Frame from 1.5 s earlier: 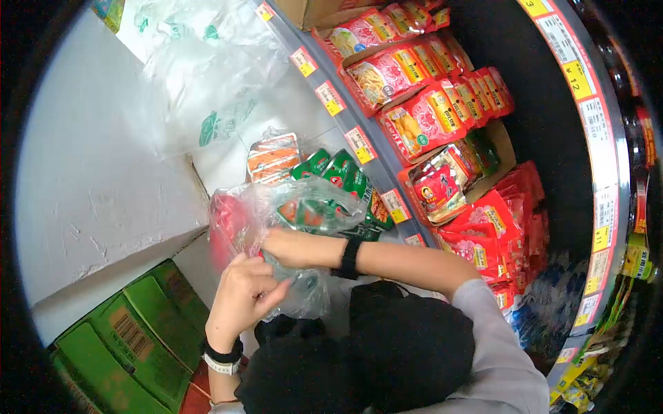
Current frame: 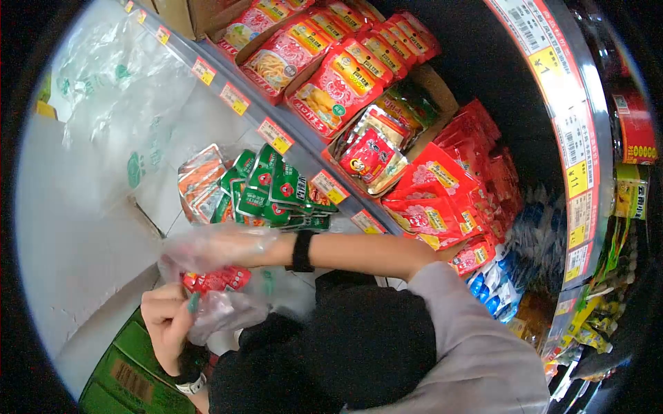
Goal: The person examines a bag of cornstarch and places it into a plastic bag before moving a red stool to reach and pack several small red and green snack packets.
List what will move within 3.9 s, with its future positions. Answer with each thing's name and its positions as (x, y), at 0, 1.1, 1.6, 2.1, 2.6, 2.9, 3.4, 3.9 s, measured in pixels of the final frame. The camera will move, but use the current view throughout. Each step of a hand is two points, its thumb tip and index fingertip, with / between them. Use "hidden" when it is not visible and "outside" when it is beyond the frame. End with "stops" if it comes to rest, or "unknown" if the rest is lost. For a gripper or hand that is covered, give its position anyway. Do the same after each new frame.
clear plastic bag: (223, 285) (186, 298) (205, 294) (218, 276) (226, 261) (209, 252) stops
red snack pouch with yellow label: (215, 279) (249, 265) (235, 226) (321, 90) (317, 95) (321, 89) (329, 86) (325, 96)
left hand: (198, 310)/(181, 318) (124, 273)/(146, 285) (229, 249)/(232, 218) (225, 236)/(235, 217) (212, 236)/(223, 217) (232, 203)/(231, 172) (310, 157)/(314, 130) (229, 254)/(232, 213)
right hand: (203, 261)/(190, 257) (307, 215)/(256, 193) (275, 196)/(258, 151) (338, 69)/(346, 28) (334, 70)/(329, 55) (321, 105)/(315, 98) (327, 111)/(310, 104) (296, 141)/(279, 129)

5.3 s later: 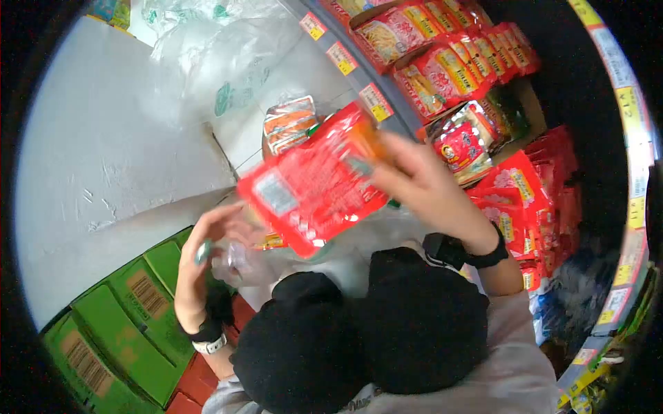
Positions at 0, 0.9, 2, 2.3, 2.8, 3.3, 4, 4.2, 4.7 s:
clear plastic bag: (259, 254) (315, 227) (315, 227) (315, 227) (300, 221) (256, 238) (290, 218) (292, 224) (290, 150)
red snack pouch with yellow label: (314, 181) (350, 170) (432, 76) (435, 78) stops
left hand: (210, 249)/(239, 210) (287, 184)/(284, 191) (345, 138)/(361, 124) (341, 146)/(354, 129) (281, 237)/(286, 225) (196, 320)/(199, 323) (221, 377)/(249, 368) (205, 357)/(218, 359) (243, 286)/(162, 188)
right hand: (361, 177)/(351, 158) (429, 131)/(383, 102) (448, 85)/(441, 68) (438, 91)/(422, 67) (338, 215)/(324, 209) (296, 221)/(270, 208) (286, 246)/(274, 241) (295, 248)/(288, 241) (248, 241)/(246, 235)

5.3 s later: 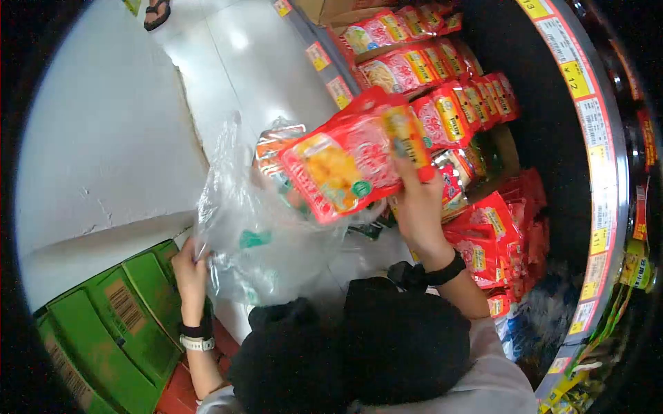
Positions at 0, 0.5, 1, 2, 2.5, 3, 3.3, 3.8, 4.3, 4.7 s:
clear plastic bag: (264, 228) (257, 175) (209, 55) (215, 62) stops
red snack pouch with yellow label: (355, 162) (403, 147) (379, 162) (352, 184) (374, 177) (430, 120) (424, 119) (416, 120) hidden hidden
red snack pouch with yellow label: hidden hidden hidden (335, 143) (278, 175) (291, 177) (297, 170) (325, 209) (405, 131) (430, 114)
left hand: (203, 250)/(202, 238) (206, 200)/(202, 182) (226, 104)/(215, 93) (296, 165)/(313, 154) (269, 189)/(276, 176) (285, 192)/(287, 175) (297, 194)/(296, 171) (320, 217)/(328, 211) (317, 168)/(333, 132) (393, 153)/(410, 125)
right hand: (397, 159)/(389, 145) (458, 155)/(454, 141) (428, 163)/(432, 156) (386, 158)/(381, 145) (399, 168)/(405, 147) (448, 125)/(461, 123) (442, 126)/(456, 110) (396, 155)/(394, 125) (413, 146)/(426, 124) (428, 132)/(445, 129)

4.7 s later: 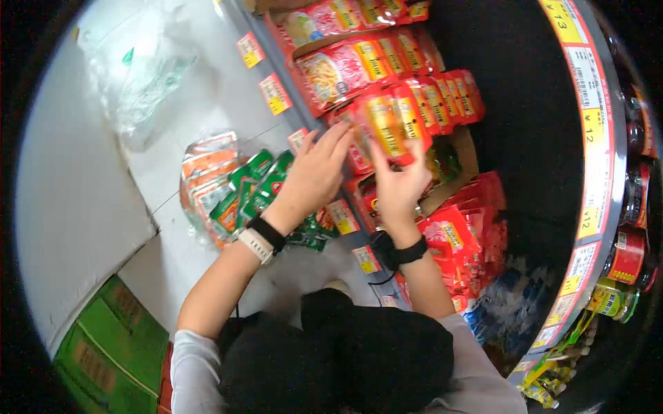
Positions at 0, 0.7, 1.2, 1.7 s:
red snack pouch with yellow label: (381, 126) (375, 126) (386, 134) (389, 146)
left hand: (335, 167)/(355, 135) (336, 163)/(349, 149) (334, 174)/(363, 144) (337, 240)/(360, 225)
right hand: (378, 144)/(398, 140) (395, 149)/(388, 127) (402, 176)/(417, 133) (471, 227)/(473, 197)

